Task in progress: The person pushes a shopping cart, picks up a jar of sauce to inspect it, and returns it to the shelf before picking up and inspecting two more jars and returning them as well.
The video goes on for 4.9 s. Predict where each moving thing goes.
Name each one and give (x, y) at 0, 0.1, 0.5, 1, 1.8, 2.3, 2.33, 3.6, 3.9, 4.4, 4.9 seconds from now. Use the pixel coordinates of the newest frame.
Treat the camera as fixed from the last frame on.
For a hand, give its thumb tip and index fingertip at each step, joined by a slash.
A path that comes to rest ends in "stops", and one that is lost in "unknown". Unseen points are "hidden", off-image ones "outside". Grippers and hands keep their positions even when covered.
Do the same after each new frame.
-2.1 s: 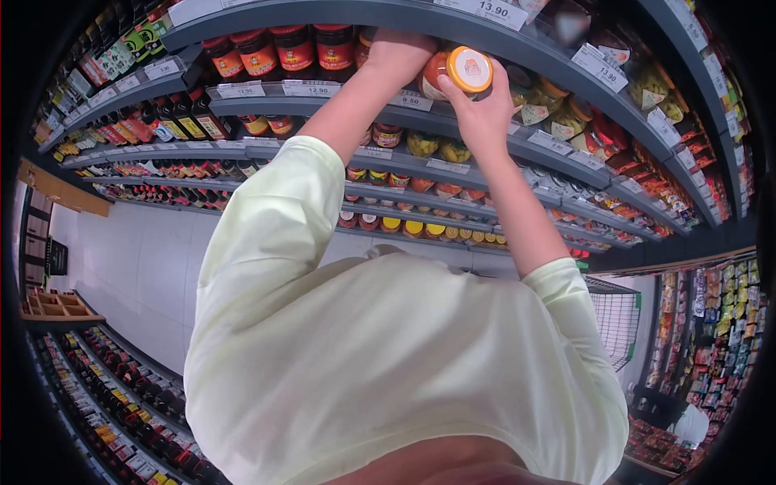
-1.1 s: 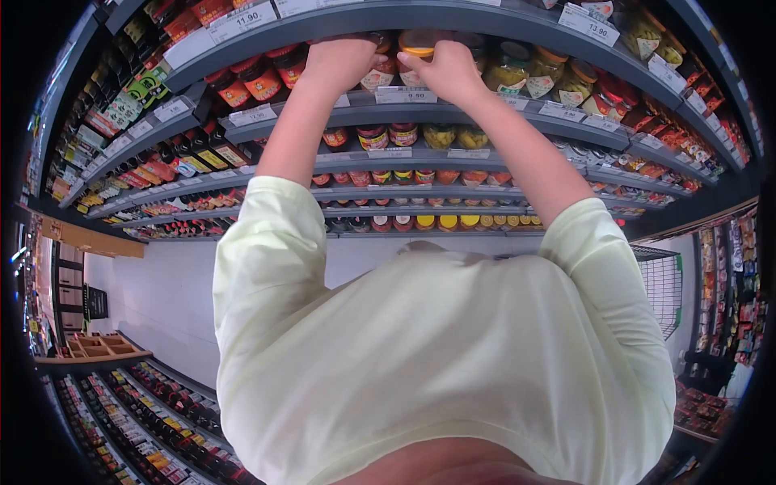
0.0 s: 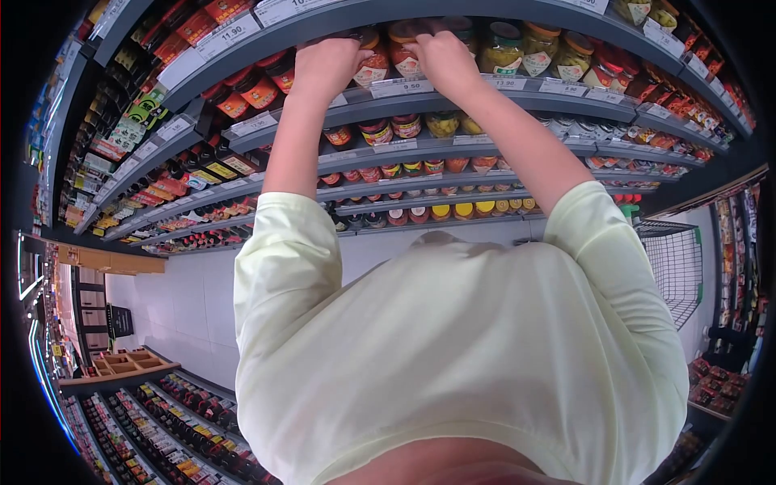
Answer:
wire shopping cart with green trim: (668, 267) (668, 267) (668, 267) (668, 267) (682, 295) (674, 303) (674, 302) (685, 269) (684, 268) (686, 275) (687, 278)
left hand: (370, 57)/(355, 51) (370, 52)/(352, 52) (382, 50)/(377, 36) (541, 255)/(547, 253) (621, 269)/(628, 263) (625, 266)/(631, 268) (625, 265)/(631, 267) (653, 252)/(655, 253) (660, 256)/(660, 256) (673, 273)/(675, 264) (678, 280)/(686, 271)
right hand: (406, 48)/(418, 45) (405, 48)/(417, 44) (470, 89)/(468, 65) (618, 307)/(623, 302) (618, 370)/(625, 370) (620, 372)/(624, 375) (620, 372)/(624, 374) (649, 353)/(652, 354) (653, 350)/(655, 354) (658, 354)/(662, 352) (697, 300)/(697, 300)

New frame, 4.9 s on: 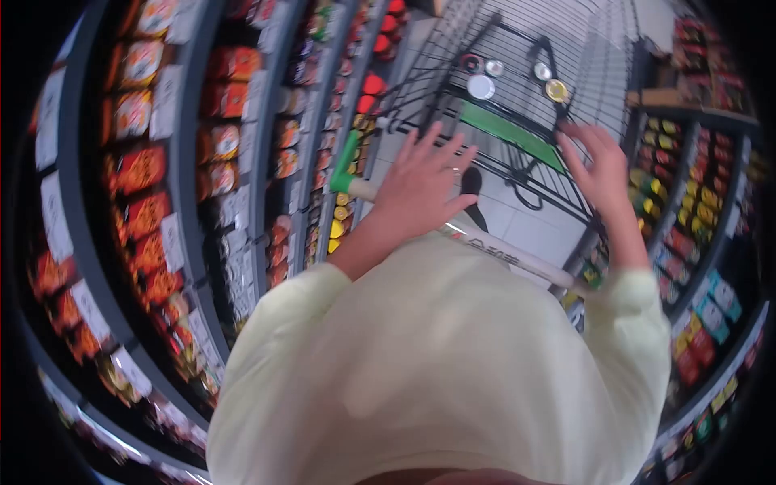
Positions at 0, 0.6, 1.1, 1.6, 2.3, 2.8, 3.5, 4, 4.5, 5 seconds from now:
wire shopping cart with green trim: (515, 91) (502, 68) stops
beige paste jar with white lid: (480, 87) (484, 95) (485, 90) (486, 93) (514, 84) (406, 120) (402, 142) (381, 217) (298, 206) (335, 89)
left hand: (469, 197)/(475, 148) (468, 194)/(467, 147) (472, 197)/(469, 152) (471, 196)/(468, 156) (408, 233)/(401, 126) (326, 280)/(363, 198) (312, 277)/(373, 201) (413, 339)/(319, 219) (331, 215)/(245, 183) (300, 117)/(300, 116)
right hand: (563, 141)/(568, 129) (470, 99)/(487, 87) (470, 91)/(494, 87) (476, 94)/(492, 82) (551, 131)/(510, 60) (471, 176)/(382, 127) (375, 306)/(364, 205) (396, 340)/(357, 238) (292, 245)/(239, 178) (311, 108)/(321, 70)

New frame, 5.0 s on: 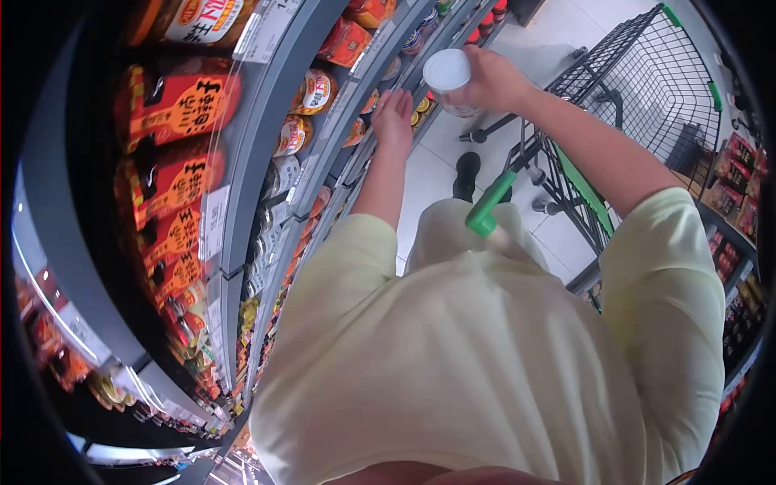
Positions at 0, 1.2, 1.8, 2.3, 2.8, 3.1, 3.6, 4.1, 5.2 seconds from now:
wire shopping cart with green trim: (624, 127) (624, 127) (624, 127) (624, 127) (624, 127) (595, 160) (596, 158) (591, 155) (623, 161)
beige paste jar with white lid: (453, 81) (391, 77) (392, 72) (388, 65) stops
left hand: (397, 93)/(391, 89) (373, 77)/(386, 73) (372, 70)/(385, 65) (396, 92)/(398, 94) (389, 69)/(384, 78) (386, 69)/(377, 74) (388, 74)/(379, 72) (394, 68)/(380, 71) (574, 243)/(581, 196)
right hand: (444, 102)/(463, 60) (392, 88)/(392, 58) (393, 84)/(392, 66) (557, 96)/(552, 76) (618, 248)/(622, 229) (600, 274)/(609, 241) (598, 277)/(609, 242) (599, 269)/(605, 241) (593, 251)/(596, 235)

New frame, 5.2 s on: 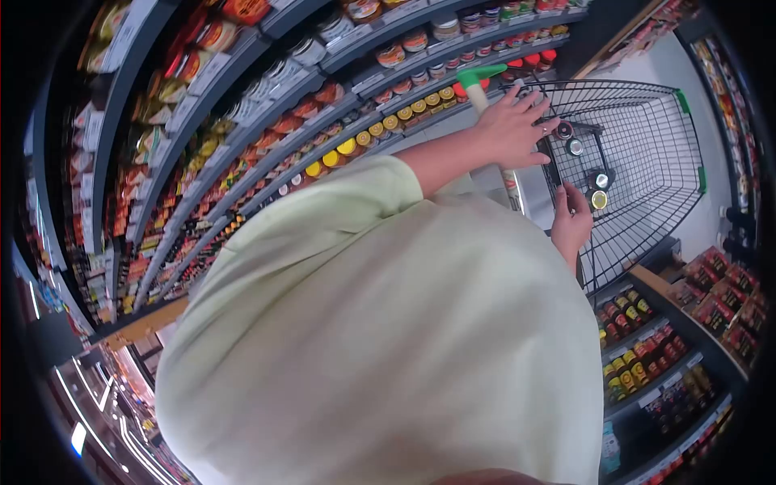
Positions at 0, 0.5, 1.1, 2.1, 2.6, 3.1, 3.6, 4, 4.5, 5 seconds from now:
wire shopping cart with green trim: (600, 176) (600, 175) (554, 180) (541, 174) (542, 173) (536, 169) (541, 175) (558, 167) stops
small jar with green-rimmed white lid: (574, 147) (574, 147) (574, 147) (574, 147) (574, 147) (574, 147) (574, 147) (574, 147) (547, 152) (547, 181)
left hand: (544, 159)/(558, 120) (526, 164)/(539, 124) (488, 194)/(500, 152) (434, 194)/(452, 169) (480, 202)/(509, 179) (481, 205)/(514, 182) (480, 193)/(508, 176) (488, 205)/(518, 189) (497, 204)/(509, 190) (496, 212)/(508, 195)
right hand: (560, 187)/(565, 183) (546, 190)/(552, 185) (509, 220)/(517, 215) (501, 212)/(510, 202) (500, 212)/(514, 198) (547, 229)/(559, 216) (535, 186)/(534, 188) (545, 202)/(549, 203) (538, 161)/(555, 146) (540, 180)/(558, 178)

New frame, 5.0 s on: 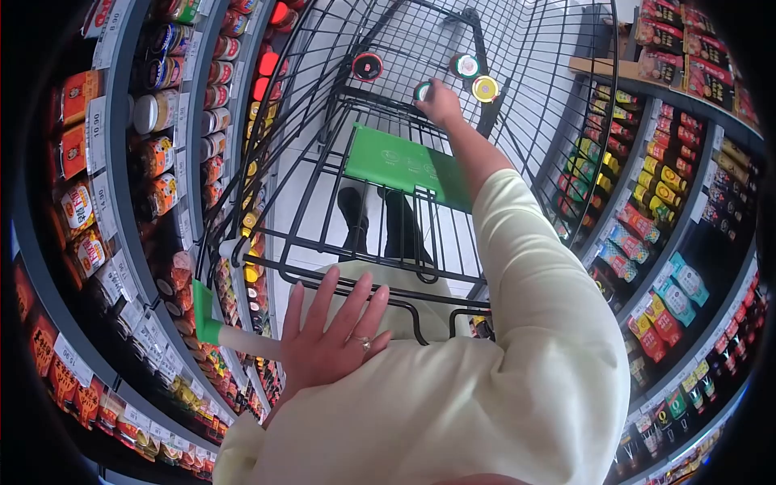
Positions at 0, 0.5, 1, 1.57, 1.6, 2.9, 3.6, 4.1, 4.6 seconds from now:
wire shopping cart with green trim: (418, 115) (418, 115) (418, 115) (418, 115) (418, 115) (439, 104) (449, 201) stops
dark sauce jar with yellow label and red lid: (366, 67) (366, 67) (374, 76) (371, 86) (375, 86) (478, 250) (408, 393) (337, 425) (280, 474)
left hand: (385, 328)/(380, 293) (380, 329)/(380, 286) (376, 321)/(382, 290) (375, 324)/(384, 292) (374, 324)/(384, 292) (392, 319)/(380, 284) (408, 416)/(353, 395) (379, 436)/(273, 424) (336, 470)/(227, 471)
right hand: (415, 104)/(432, 79) (385, 84)/(377, 48) (374, 76)/(379, 54) (387, 95)/(370, 72) (389, 94)/(373, 72) (560, 266)/(444, 198) (458, 428)/(401, 341) (357, 463)/(330, 383) outside/(227, 435)

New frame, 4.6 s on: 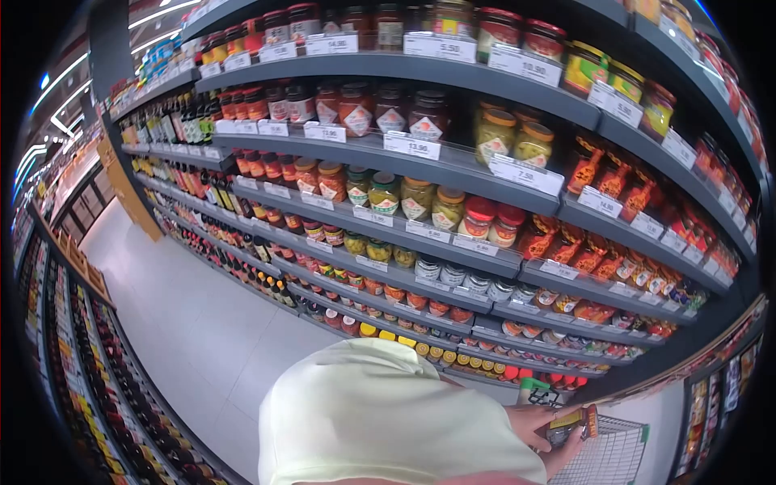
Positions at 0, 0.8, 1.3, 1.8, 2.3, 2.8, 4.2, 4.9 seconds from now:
dark sauce jar with yellow label and red lid: (572, 426) (545, 412) (547, 453) (530, 463) (521, 483) outside (536, 478) (551, 446)
left hand: (538, 450)/(578, 403) (514, 435)/(547, 390) (513, 475)/(560, 425) outside/(537, 439) outside/(524, 459) (474, 477)/(504, 478) (511, 469)/(528, 468) (535, 421)/(551, 451)
right hand: (576, 423)/(579, 409) (546, 414)/(566, 403) (555, 456)/(568, 442) (563, 478)/(556, 452) outside/(546, 471) outside (548, 475)/(560, 453) (588, 460)/(569, 430)

